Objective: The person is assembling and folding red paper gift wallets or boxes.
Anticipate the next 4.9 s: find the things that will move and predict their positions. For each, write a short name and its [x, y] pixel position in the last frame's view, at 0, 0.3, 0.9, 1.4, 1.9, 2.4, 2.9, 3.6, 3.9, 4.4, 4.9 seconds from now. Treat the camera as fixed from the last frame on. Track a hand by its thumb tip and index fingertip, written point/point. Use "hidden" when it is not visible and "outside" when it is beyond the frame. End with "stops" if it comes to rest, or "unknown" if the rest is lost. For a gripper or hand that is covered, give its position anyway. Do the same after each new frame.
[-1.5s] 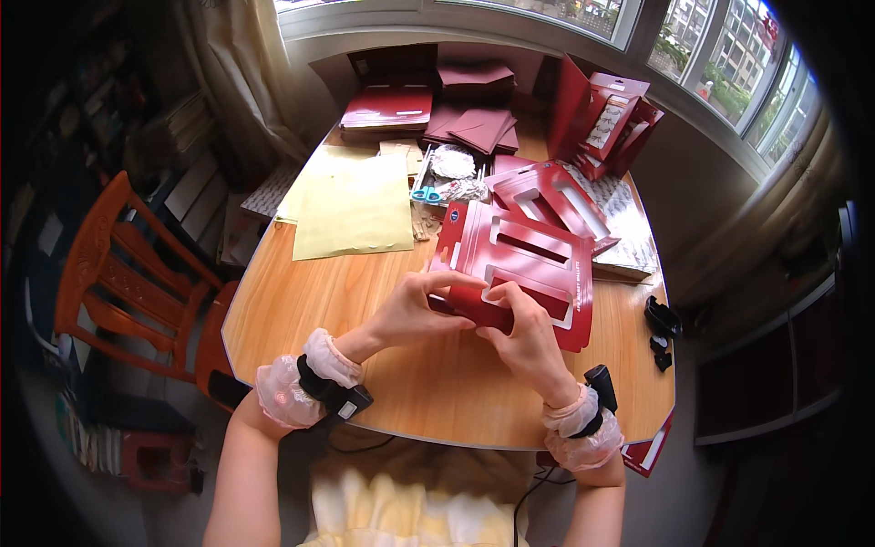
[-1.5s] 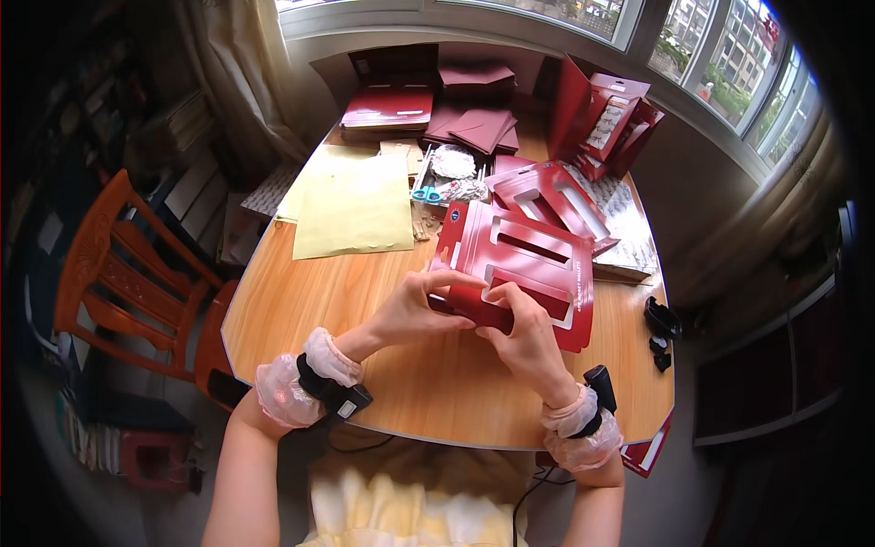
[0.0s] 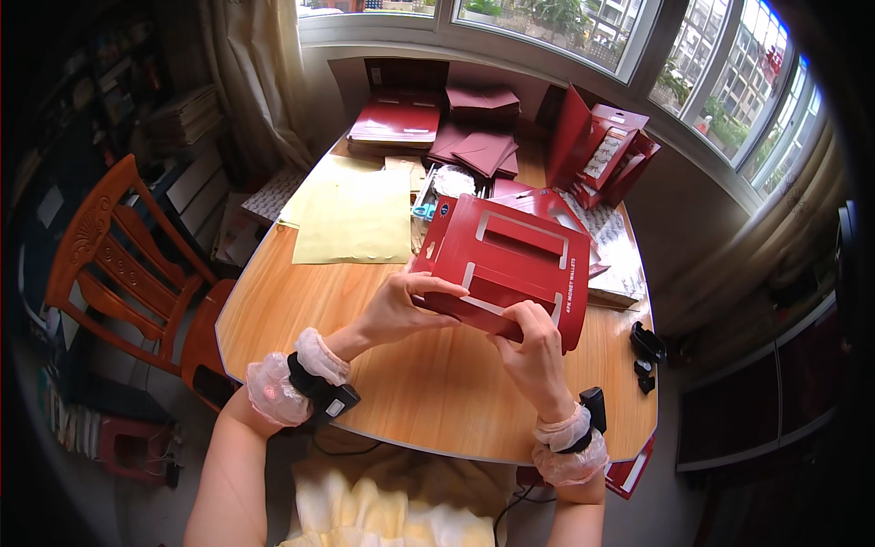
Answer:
red die-cut money wallet box: [506, 269] [511, 280] [511, 295] [513, 290] [504, 275] [497, 277] [485, 271] [489, 281] [486, 277] [478, 274] [476, 271]
left hand: [454, 322]/[465, 292] [458, 332]/[472, 304] [456, 337]/[468, 318] [454, 328]/[465, 309] [445, 318]/[458, 281] [458, 331]/[477, 312] [447, 328]/[465, 307] [443, 334]/[463, 317] [441, 335]/[461, 318] [433, 326]/[455, 308] [431, 327]/[452, 308]
right hand: [493, 336]/[506, 317] [482, 342]/[488, 309] [474, 348]/[477, 320] [478, 341]/[481, 313] [488, 335]/[498, 309] [474, 339]/[480, 316] [482, 341]/[487, 314] [474, 351]/[480, 330] [476, 349]/[480, 327] [485, 351]/[493, 327] [494, 354]/[494, 333]

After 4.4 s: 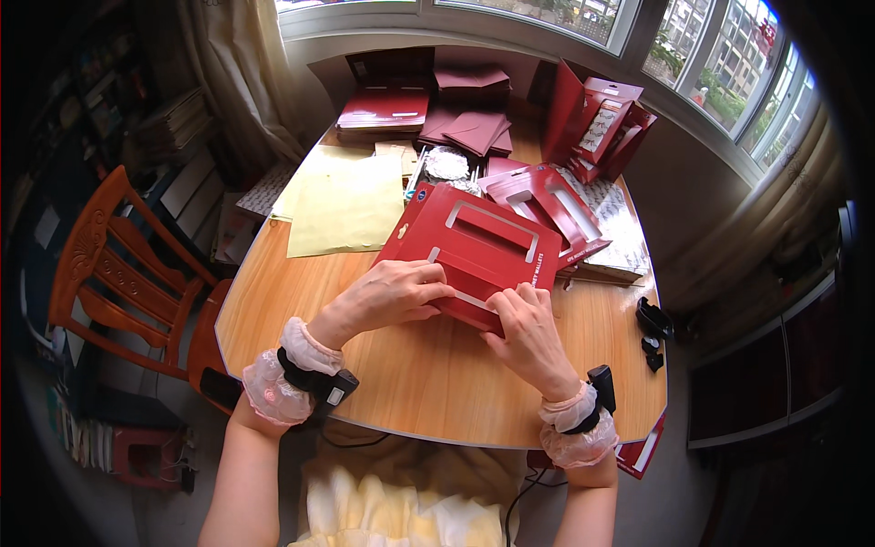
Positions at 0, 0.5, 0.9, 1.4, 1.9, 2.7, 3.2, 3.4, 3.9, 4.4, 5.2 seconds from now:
red die-cut money wallet box: [474, 256] [473, 253] [470, 255] [465, 247] [468, 246] [481, 258] [486, 265] [491, 265] [493, 266] stops
left hand: [432, 312]/[453, 292] [430, 313]/[450, 292] [431, 315]/[447, 296] [432, 302]/[448, 285] [436, 300]/[451, 280] [457, 313]/[469, 291] [456, 314]/[470, 298] [460, 315]/[470, 298] [446, 312]/[453, 285] [453, 313]/[454, 294] [457, 307]/[459, 296]
right hand: [487, 335]/[493, 310] [496, 337]/[495, 316] [502, 332]/[494, 313] [504, 313]/[496, 293] [499, 312]/[498, 286] [472, 312]/[479, 288] [474, 314]/[484, 297] [474, 314]/[485, 299] [480, 312]/[491, 298] [468, 315]/[481, 295] [475, 310]/[482, 298]

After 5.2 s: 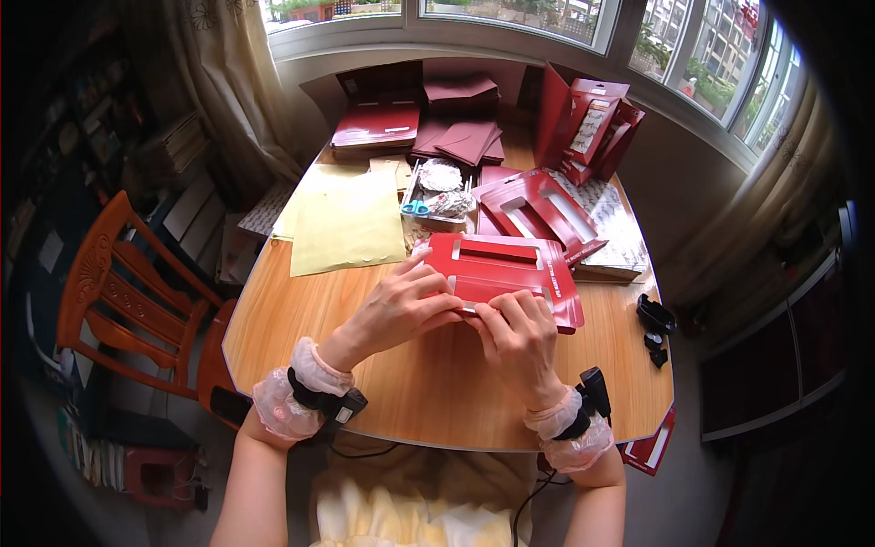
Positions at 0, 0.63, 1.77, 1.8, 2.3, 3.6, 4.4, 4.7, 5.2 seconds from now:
red die-cut money wallet box: [495, 276] [482, 265] [465, 268] [466, 268] [463, 265] [484, 264] [497, 269] [498, 268] [490, 272]
left hand: [456, 316]/[457, 306] [438, 306]/[438, 292] [448, 315]/[461, 299] [448, 315]/[462, 298] [448, 310]/[463, 293] [447, 309]/[447, 293] [449, 308]/[452, 293] [450, 307]/[456, 293] [452, 315]/[459, 299]
right hand: [474, 318]/[480, 306] [488, 315]/[500, 307] [489, 324]/[504, 309] [490, 324]/[505, 310] [493, 316]/[505, 305] [503, 313]/[507, 296] [490, 314]/[494, 300] [486, 314]/[493, 300] [478, 319]/[487, 308]

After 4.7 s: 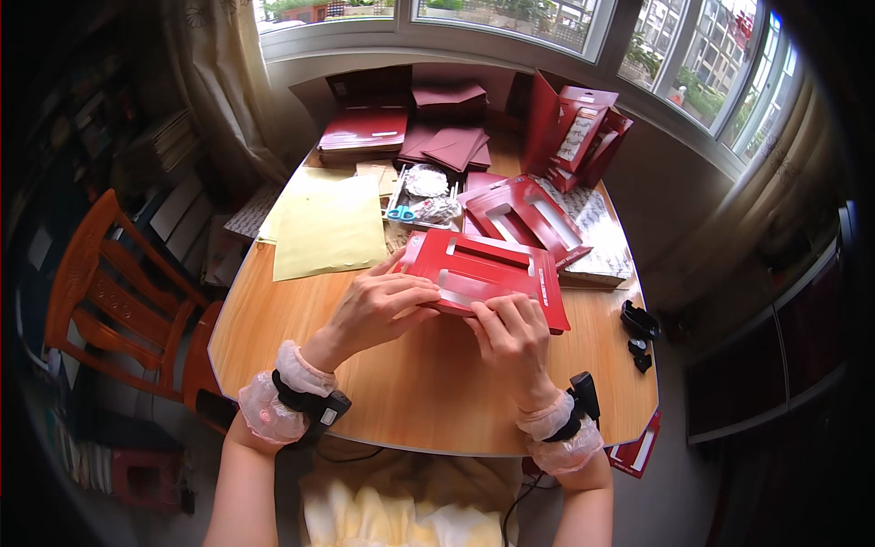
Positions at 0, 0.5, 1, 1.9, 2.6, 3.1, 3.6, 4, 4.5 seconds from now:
red die-cut money wallet box: [481, 275] [473, 278] [467, 270] [458, 270] [468, 268] [472, 275] stops
left hand: [433, 312]/[439, 299] [436, 321]/[443, 305] [430, 310]/[436, 294] [417, 301]/[422, 288] [412, 293]/[418, 280] [426, 318]/[440, 300] [419, 316]/[425, 287] [427, 314]/[428, 300] [431, 311]/[437, 297]
right hand: [470, 320]/[476, 306] [461, 325]/[471, 314] [481, 317]/[491, 301] [494, 314]/[504, 300] [502, 313]/[513, 298] [459, 326]/[465, 305] [466, 323]/[469, 309] [467, 323]/[473, 308] [475, 317]/[480, 304]

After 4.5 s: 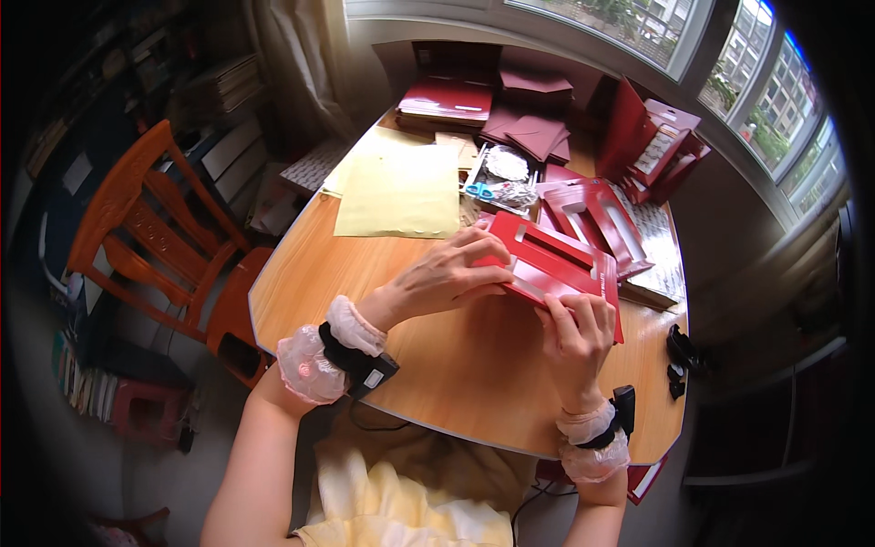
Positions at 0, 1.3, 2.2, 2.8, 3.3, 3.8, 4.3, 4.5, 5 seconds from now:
red die-cut money wallet box: [545, 267] [550, 270] [522, 276] [533, 265] [526, 244] [540, 238] [539, 239] [532, 231] [568, 232]
left hand: [500, 295]/[511, 281] [496, 296]/[511, 282] [422, 194]/[434, 199] [449, 225]/[462, 200] [442, 215]/[448, 199] [456, 221]/[460, 206] [462, 235]/[462, 216] [465, 251]/[465, 227] [502, 338]/[528, 276]
right hand: [542, 310]/[551, 297] [540, 310]/[551, 296] [535, 328]/[536, 315] [548, 334]/[548, 319] [563, 309]/[562, 291] [557, 270]/[551, 245] [542, 197]/[545, 180] [549, 188]/[549, 182] [520, 222]/[562, 189]

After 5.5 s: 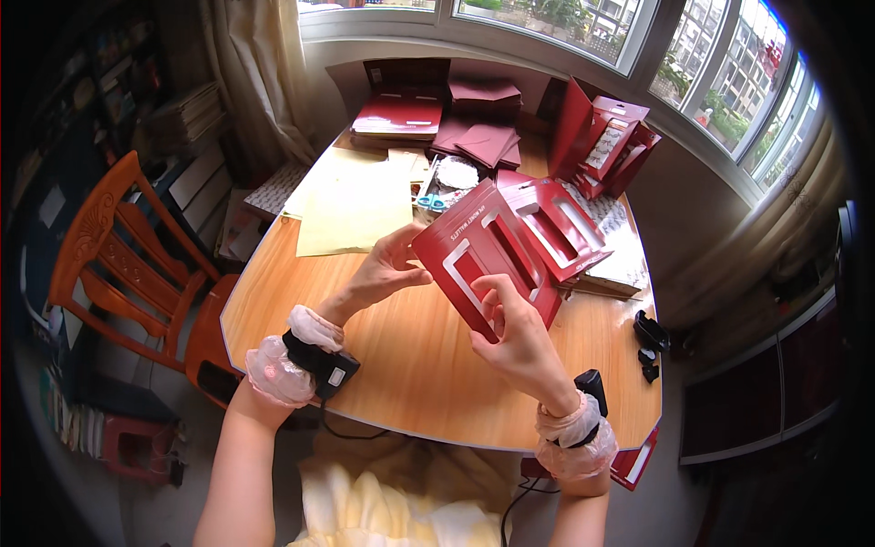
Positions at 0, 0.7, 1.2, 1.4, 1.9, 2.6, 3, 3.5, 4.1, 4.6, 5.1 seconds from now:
red die-cut money wallet box: [489, 263] [499, 277] [520, 284] [516, 280] [515, 277] [515, 282] [509, 280] [504, 279] stops
left hand: [429, 277]/[439, 232] [434, 313]/[457, 281] [435, 317]/[452, 285] [449, 300]/[462, 274] [451, 298]/[463, 279] [456, 299]/[465, 285] [455, 315]/[467, 297] [452, 309]/[463, 290] [454, 305]/[462, 285] [453, 303]/[460, 282] [450, 311]/[456, 287]
right hand: [475, 334]/[479, 290] [471, 337]/[482, 322] [481, 325]/[483, 326] [479, 319]/[490, 311] [480, 323]/[491, 310] [482, 323]/[490, 308] [476, 328]/[486, 311] [494, 339]/[503, 332] [488, 341]/[499, 335] [491, 346]/[503, 337] [490, 350]/[502, 341]

